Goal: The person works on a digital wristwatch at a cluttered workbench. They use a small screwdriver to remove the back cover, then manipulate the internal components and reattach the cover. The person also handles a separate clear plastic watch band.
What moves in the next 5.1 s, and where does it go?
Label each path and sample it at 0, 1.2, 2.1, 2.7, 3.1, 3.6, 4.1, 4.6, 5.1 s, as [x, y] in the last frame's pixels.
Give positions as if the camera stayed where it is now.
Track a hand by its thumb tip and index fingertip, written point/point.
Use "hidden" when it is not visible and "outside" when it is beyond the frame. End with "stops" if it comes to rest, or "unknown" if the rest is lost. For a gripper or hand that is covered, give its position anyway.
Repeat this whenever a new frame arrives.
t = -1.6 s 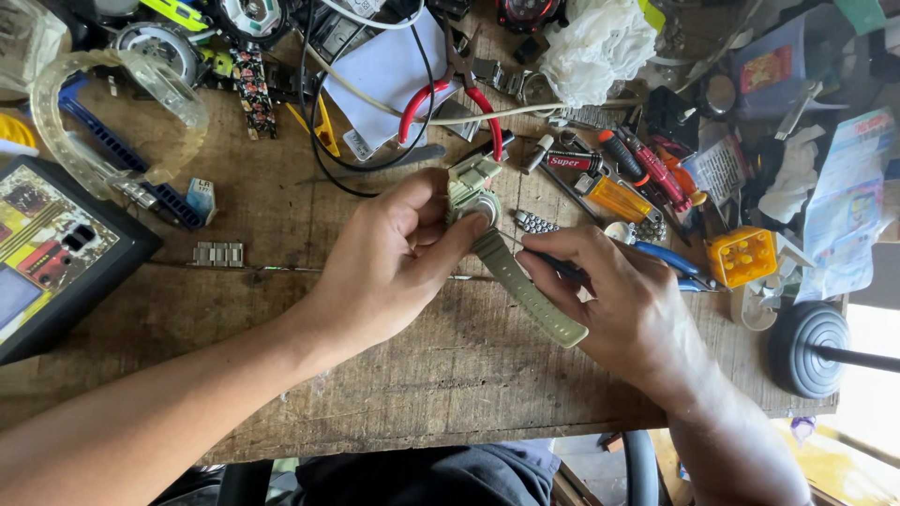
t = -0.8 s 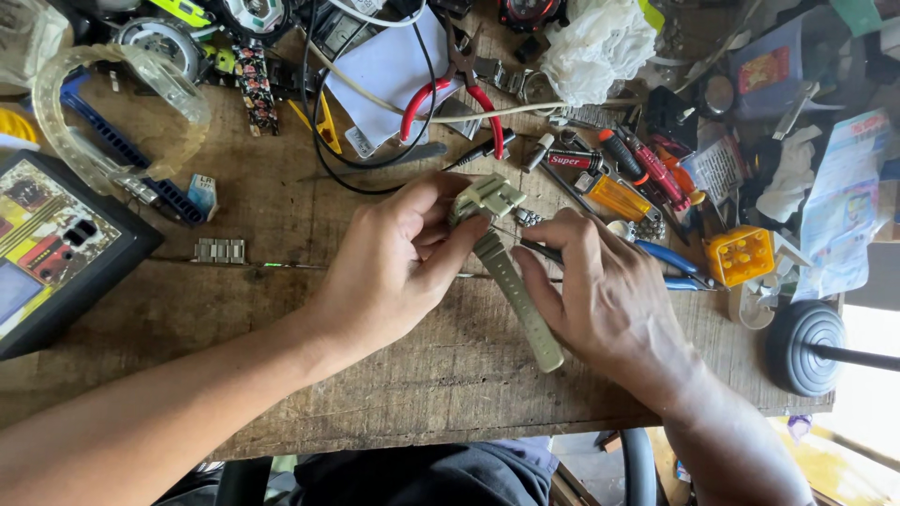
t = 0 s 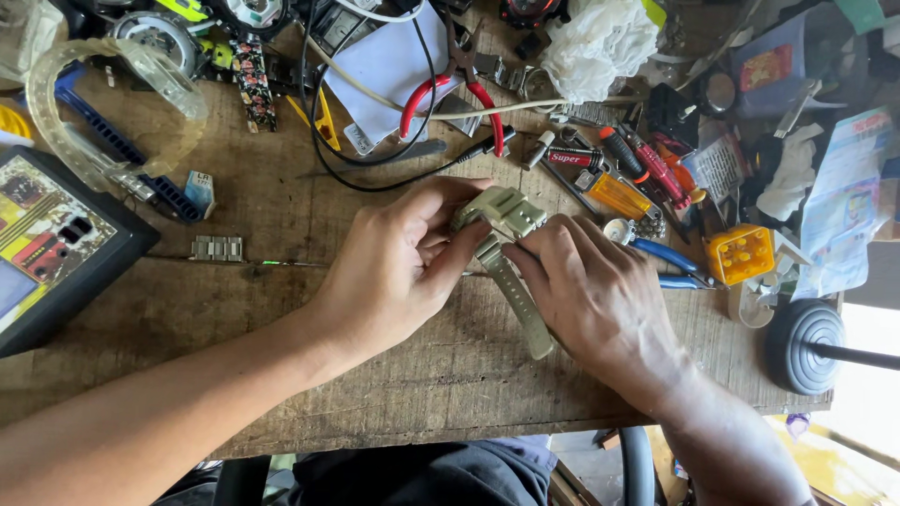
pale green digital watch: [482, 221] [485, 229] [480, 206] [520, 261] [490, 236] [465, 207] stops
small black precision screwdriver: [512, 240] hidden hidden hidden hidden [542, 260] [549, 261] [553, 259] [541, 259]
left hand: [488, 235]/[495, 195] [488, 242]/[496, 195] [485, 227]/[460, 195] [480, 253]/[536, 232] [490, 242]/[506, 233] [462, 200]/[468, 187] [466, 197]/[476, 177] [467, 202]/[470, 190] [473, 202]/[479, 191]
right hand: [509, 253]/[540, 257] [519, 257]/[540, 238] [541, 243]/[550, 205] [589, 209]/[569, 198] [540, 237]/[542, 190] [507, 259]/[512, 248] [515, 256]/[523, 243] [518, 254]/[521, 246] [510, 259]/[524, 242]

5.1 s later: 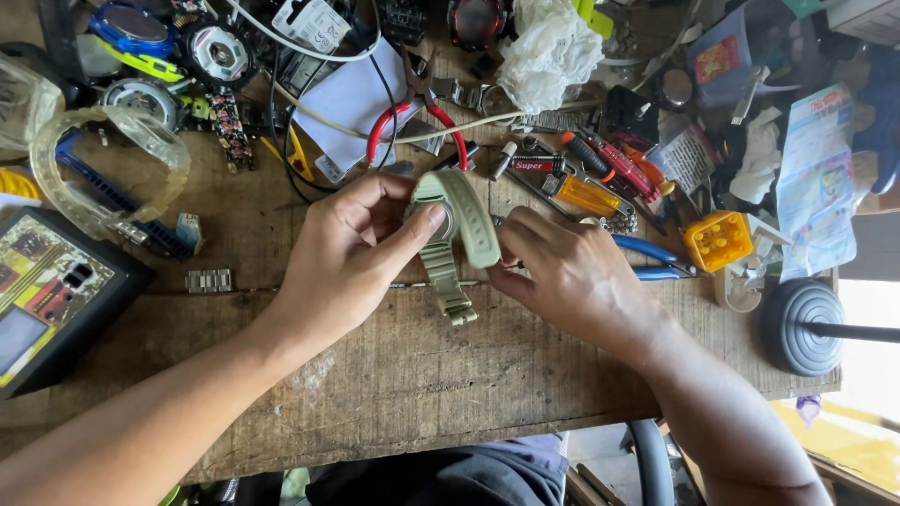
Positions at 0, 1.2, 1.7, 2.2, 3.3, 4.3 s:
pale green digital watch: [433, 219] [441, 246] [445, 244] [443, 237] [431, 234] [428, 238]
small black precision screwdriver: [515, 266] hidden hidden hidden [526, 242] [485, 231]
left hand: [435, 219]/[441, 208] [456, 252]/[460, 240] [457, 249]/[462, 242] [453, 246]/[455, 234] [444, 237]/[440, 240] [443, 244]/[438, 235]
right hand: [486, 268]/[497, 251] [474, 225]/[470, 223] [476, 231]/[468, 222] [502, 242]/[504, 210] [519, 229]/[517, 227] [492, 235]/[509, 238]

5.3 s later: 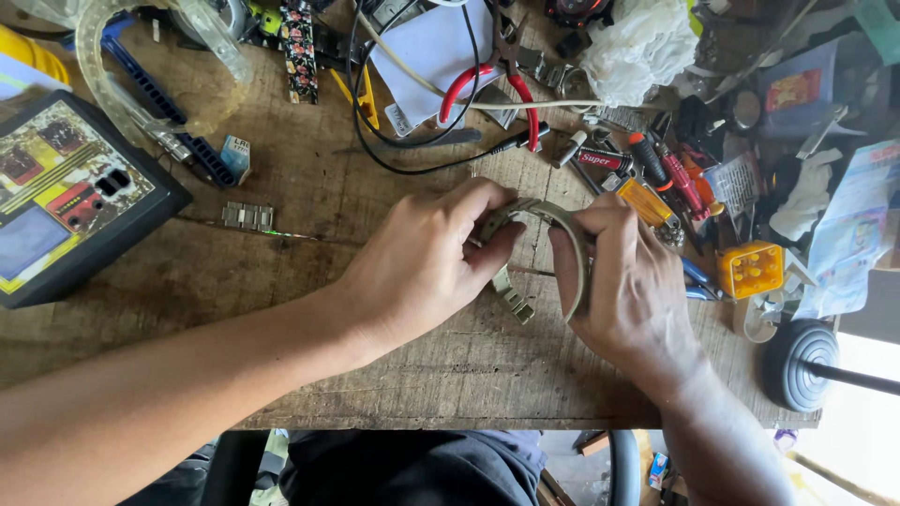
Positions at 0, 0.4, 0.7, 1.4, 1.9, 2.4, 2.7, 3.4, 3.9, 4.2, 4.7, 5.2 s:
pale green digital watch: [498, 229] [501, 231] [499, 231] [499, 197] [509, 190] [514, 191] [512, 202] [514, 203] [515, 201] [514, 199] [514, 192] [510, 184]
small black precision screwdriver: hidden hidden hidden [592, 244] [580, 259] [566, 259] [581, 251] [568, 259] [571, 260] [572, 258] [575, 249] [602, 230]
left hand: [516, 236]/[512, 219] [518, 239]/[511, 220] [518, 243]/[512, 221] [505, 204]/[513, 193] [508, 199]/[521, 152] [514, 206]/[519, 140] [516, 218]/[524, 151] [520, 221]/[526, 162] [519, 217]/[527, 160] [520, 214]/[528, 162] [522, 209]/[534, 194] [512, 210]/[518, 189]
right hand: [562, 236]/[583, 224] [551, 232]/[582, 246] [547, 247]/[570, 239] [587, 242]/[585, 225] [550, 263]/[556, 245] [541, 263]/[549, 241] [545, 236]/[552, 223] [532, 231]/[533, 222] [534, 233]/[531, 225] [533, 234]/[531, 223] [545, 234]/[542, 216] [593, 223]/[589, 209]

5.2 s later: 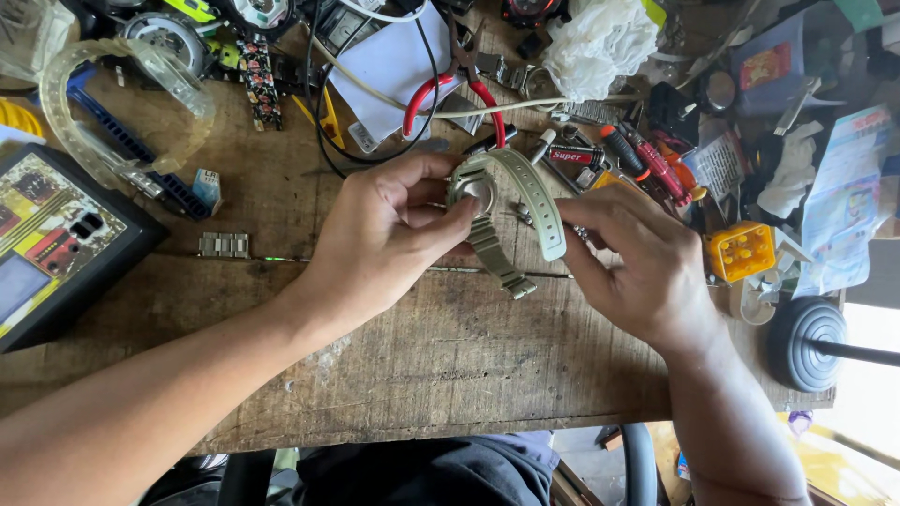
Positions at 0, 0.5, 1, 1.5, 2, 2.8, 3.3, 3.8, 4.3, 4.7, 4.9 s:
pale green digital watch: [475, 193] [475, 196] [476, 198] [473, 204] [475, 210] [473, 213] [473, 209] [472, 210] [474, 200] [504, 227] [498, 241]
small black precision screwdriver: [574, 229] [530, 226] [519, 229] [523, 234] [506, 235] [520, 239] [503, 232] [499, 233] [546, 189] hidden hidden
left hand: [479, 218]/[485, 197] [484, 213]/[490, 198] [485, 216]/[491, 200] [483, 226]/[488, 204] [482, 232]/[488, 208] [486, 234]/[492, 195] [491, 234]/[503, 194] [495, 231]/[505, 201] [488, 224]/[501, 166] [482, 236]/[528, 192] [488, 229]/[531, 188]
right hand: [565, 223]/[558, 210] [540, 235]/[556, 235] [523, 233]/[570, 271] [518, 238]/[519, 224] [501, 236]/[539, 258] [506, 245]/[530, 222] [507, 236]/[531, 247] [512, 240]/[535, 247] [554, 204]/[555, 183] [584, 253]/[538, 201] [567, 256]/[545, 210]

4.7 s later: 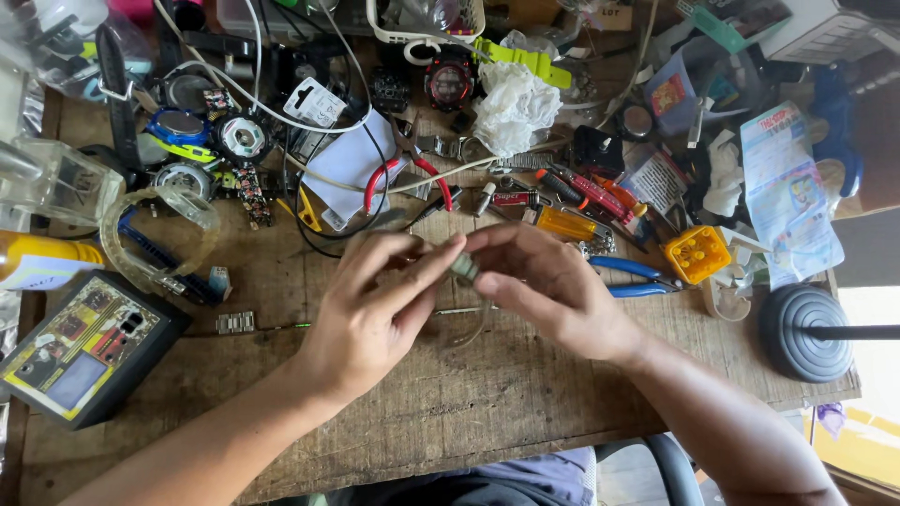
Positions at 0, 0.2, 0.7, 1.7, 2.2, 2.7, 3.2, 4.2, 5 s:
pale green digital watch: [456, 270] [452, 282] [454, 297] [467, 252] [676, 150] [656, 183] [671, 173] stops
clear plastic band watch: [162, 239] [162, 239] [162, 239] [162, 239] [162, 239] [177, 216] [195, 191] [456, 274] [453, 282]
left hand: [435, 280]/[446, 238] [430, 273]/[438, 236] [408, 280]/[433, 270] [427, 261]/[420, 227] [402, 237]/[400, 215] [180, 152]/[142, 154] [247, 225]/[212, 274] [468, 301]/[452, 238] [477, 332]/[444, 250]
right hand: [496, 278]/[464, 244] [494, 284]/[473, 250] [489, 300]/[472, 267] [529, 270]/[514, 247] [695, 155]/[689, 127] [643, 164]/[632, 154] [588, 195]/[581, 187] [457, 356]/[472, 344] [500, 245]/[498, 232]

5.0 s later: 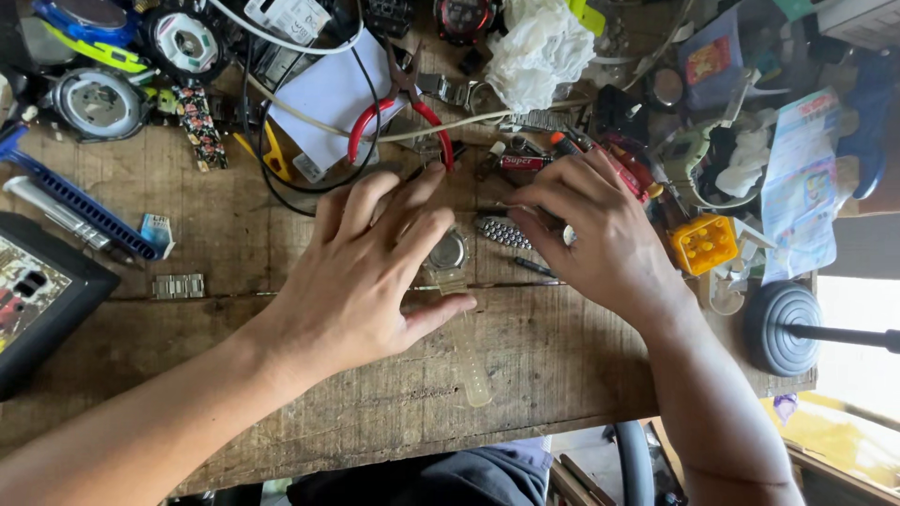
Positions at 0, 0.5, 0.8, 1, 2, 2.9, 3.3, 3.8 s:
small black precision screwdriver: [506, 211] [520, 200] [524, 203] [519, 207] [482, 222] [466, 227] [467, 228] [461, 234]
left hand: [471, 311]/[443, 216] [469, 310]/[443, 228] [471, 311]/[443, 244] [470, 312]/[443, 246] [469, 313]/[438, 246] [467, 316]/[439, 245] [468, 316]/[440, 248] [464, 317]/[446, 241]
right hand: [508, 216]/[507, 199] [529, 216]/[531, 200] [524, 208]/[517, 190] [526, 200]/[524, 190] [481, 221]/[484, 207] [462, 241]/[462, 223] [465, 242]/[472, 214] [463, 244]/[469, 230]

